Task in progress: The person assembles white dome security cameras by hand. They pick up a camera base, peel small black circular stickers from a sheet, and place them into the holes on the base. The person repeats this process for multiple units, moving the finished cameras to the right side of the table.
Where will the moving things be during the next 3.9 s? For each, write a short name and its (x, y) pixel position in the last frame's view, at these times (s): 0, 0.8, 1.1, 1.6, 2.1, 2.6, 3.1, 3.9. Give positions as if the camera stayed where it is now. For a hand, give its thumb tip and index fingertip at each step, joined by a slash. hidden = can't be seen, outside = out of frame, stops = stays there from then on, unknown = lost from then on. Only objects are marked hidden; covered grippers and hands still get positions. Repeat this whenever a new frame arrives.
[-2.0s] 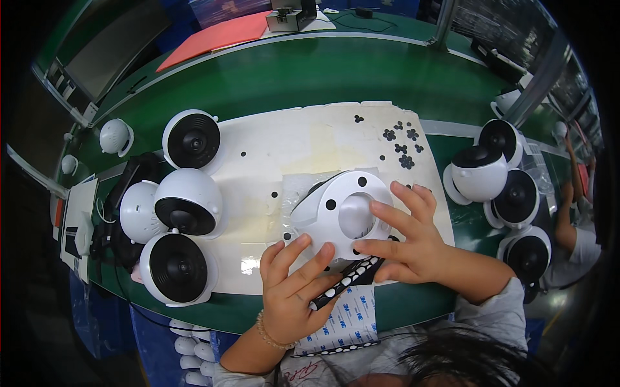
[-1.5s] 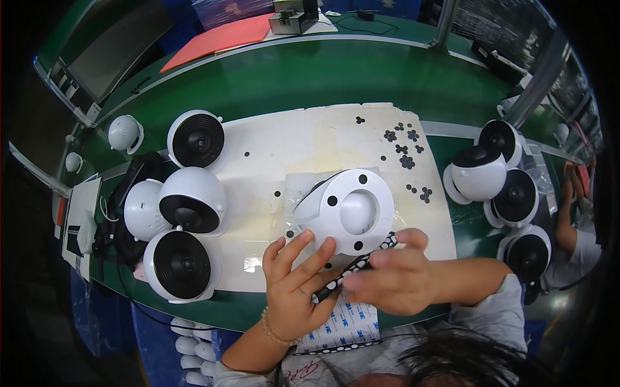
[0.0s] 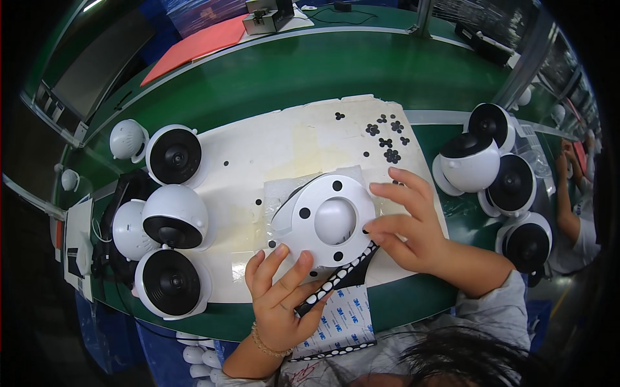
white dome camera: (325, 219) (357, 57) (491, 79) stops
white dome camera: (174, 155) (174, 155) (174, 155) (204, 125) (313, 222) (320, 217) stops
black dot sticker sheet: (341, 277) (355, 283) (356, 294) (349, 293) (330, 283) (320, 292) (316, 291) (323, 281)
left hand: (320, 293)/(315, 282) (329, 308)/(336, 291) (332, 316)/(343, 299) (326, 320)/(346, 299) (309, 302)/(305, 287) (307, 297)/(294, 293) (306, 296)/(294, 293) (304, 293)/(289, 295)
right hand: (377, 239)/(372, 227) (366, 97)/(364, 91) (273, 143)/(273, 142) (230, 153)/(223, 141) (316, 195)/(298, 172) (363, 280)/(356, 266) (370, 276)/(361, 274) (380, 259)/(374, 254)

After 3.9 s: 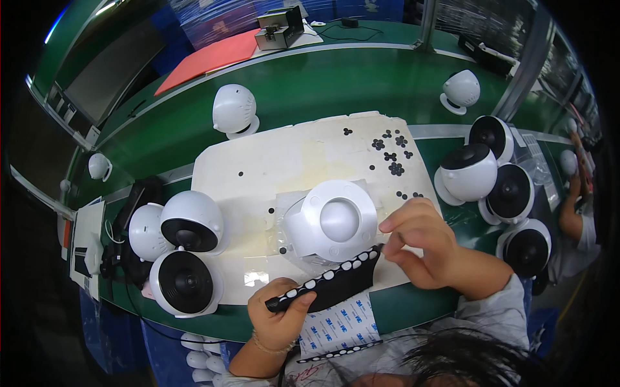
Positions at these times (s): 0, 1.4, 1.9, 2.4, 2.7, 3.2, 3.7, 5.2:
white dome camera: (330, 222) (332, 228) (327, 231) (327, 226) (329, 224) (331, 225) (335, 223) (326, 123)
black dot sticker sheet: (331, 283) (350, 284) (345, 287) (341, 287) (342, 288) (345, 284) (346, 280) (355, 285)
left hand: (313, 293)/(299, 295) (322, 308)/(328, 289) (323, 306)/(331, 288) (324, 302)/(332, 287) (326, 300)/(329, 288) (330, 296)/(326, 286) (335, 296)/(326, 288) (335, 307)/(333, 294)
right hand: (384, 260)/(378, 254) (367, 204)/(362, 154) (337, 219)/(328, 156) (357, 240)/(342, 216) (356, 261)/(354, 258) (361, 271)/(357, 257) (362, 287)/(367, 283) (353, 125)/(349, 118)

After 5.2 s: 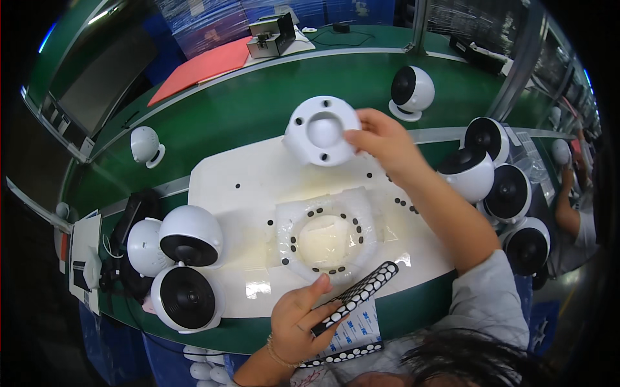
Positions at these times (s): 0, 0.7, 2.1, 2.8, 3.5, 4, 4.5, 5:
white dome camera: (322, 132) (436, 87) stops
white dome camera: (412, 91) (448, 95) (331, 241) (335, 235) (335, 235) (333, 242) (334, 239) (326, 243)
left hand: (339, 317)/(337, 305) (342, 325)/(342, 301) (334, 312)/(330, 301) (324, 312)/(328, 297) (341, 309)/(323, 304) stops
right hand: (350, 134)/(346, 126) (408, 109)/(426, 104) (328, 229)/(320, 208) (359, 319)/(346, 318) (372, 325)/(357, 328) (373, 212)/(369, 149) (368, 221)/(362, 183) (339, 230)/(332, 182)

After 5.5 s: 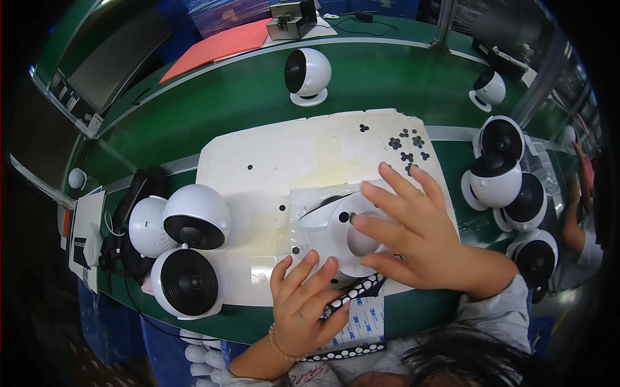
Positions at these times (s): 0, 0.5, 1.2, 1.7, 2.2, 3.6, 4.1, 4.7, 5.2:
white dome camera: (341, 233) (344, 229) (353, 231) (357, 227) (357, 226) (459, 72) stops
white dome camera: (307, 75) (307, 75) (307, 75) (307, 75) (307, 75) (436, 73) (443, 75) (442, 100) (348, 227)
black dot sticker sheet: (355, 291) (354, 293) (352, 292) (366, 286) (365, 285) (383, 307) (378, 298) (377, 297) (356, 295)
left hand: (343, 302)/(335, 298) (343, 299)/(334, 295) (347, 299)/(324, 294) (345, 296)/(324, 288) (346, 297)/(326, 286) (348, 328)/(368, 301) (347, 322)/(374, 302) (341, 321)/(369, 299) (338, 309)/(342, 292)
right hand: (375, 255)/(368, 239) (367, 271)/(364, 266) (373, 291)/(368, 281) (390, 251)/(389, 243) (390, 254)/(388, 245) (406, 97)/(414, 94) (422, 95)/(438, 92) (426, 91)/(427, 86) (356, 202)/(345, 174)

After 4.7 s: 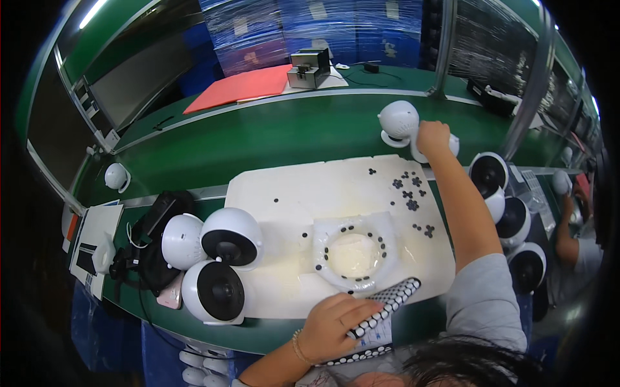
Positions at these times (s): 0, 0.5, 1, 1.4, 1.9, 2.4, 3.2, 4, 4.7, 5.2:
white dome camera: (435, 144) (361, 245) (361, 243) (361, 243) (361, 243) (361, 243) (363, 246) (358, 243) (357, 240) (362, 242)
black dot sticker sheet: (386, 304) (369, 299) (359, 289) (353, 288) (353, 292) (367, 297) (362, 304) (366, 300) (359, 301) (363, 296)
left hand: (355, 328)/(379, 304) (354, 313)/(358, 296) (341, 295)/(331, 292) (337, 298)/(323, 299) (344, 305)/(333, 300) (348, 308)/(345, 295) (337, 324)/(342, 306) (343, 320)/(350, 301) (341, 315)/(349, 299) (348, 311)/(347, 298)
right hand: (421, 137)/(423, 133) (367, 226)/(358, 206) (394, 282)/(392, 254) (397, 279)/(393, 261) (391, 301)/(389, 293) (399, 255)/(406, 216) (393, 231)/(394, 188) (371, 236)/(362, 202) (376, 273)/(373, 270) (378, 303)/(374, 268)

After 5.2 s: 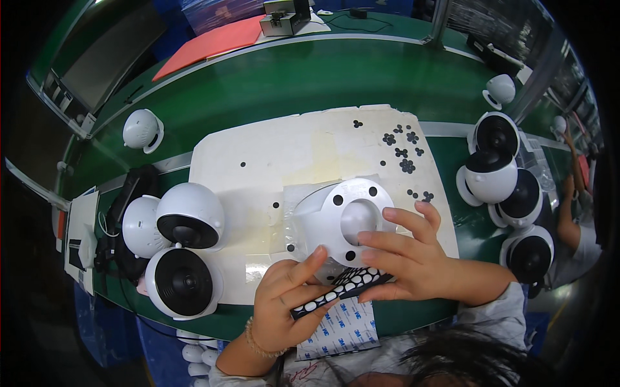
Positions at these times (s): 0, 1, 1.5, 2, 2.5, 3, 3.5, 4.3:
white dome camera: (343, 222) (343, 220) (337, 224) (337, 225) (406, 76) (432, 84) stops
white dome camera: (142, 131) (142, 131) (142, 131) (142, 131) (142, 131) (186, 103) (276, 126) (358, 221)
black dot sticker sheet: (346, 287) (356, 288) (351, 289) (352, 287) (363, 287) (328, 301) (348, 308) (339, 305)
left hand: (329, 302)/(326, 288) (334, 313)/(313, 298) (332, 315)/(308, 303) (331, 312)/(307, 302) (335, 312)/(330, 300) (297, 322)/(297, 303) (318, 329)/(318, 307) (317, 303)/(308, 296)
right hand: (364, 295)/(359, 255) (395, 257)/(391, 250) (387, 251)/(384, 242) (388, 238)/(376, 219) (394, 107)/(391, 97) (222, 145)/(223, 130) (310, 102)/(310, 102) (367, 300)/(362, 294)

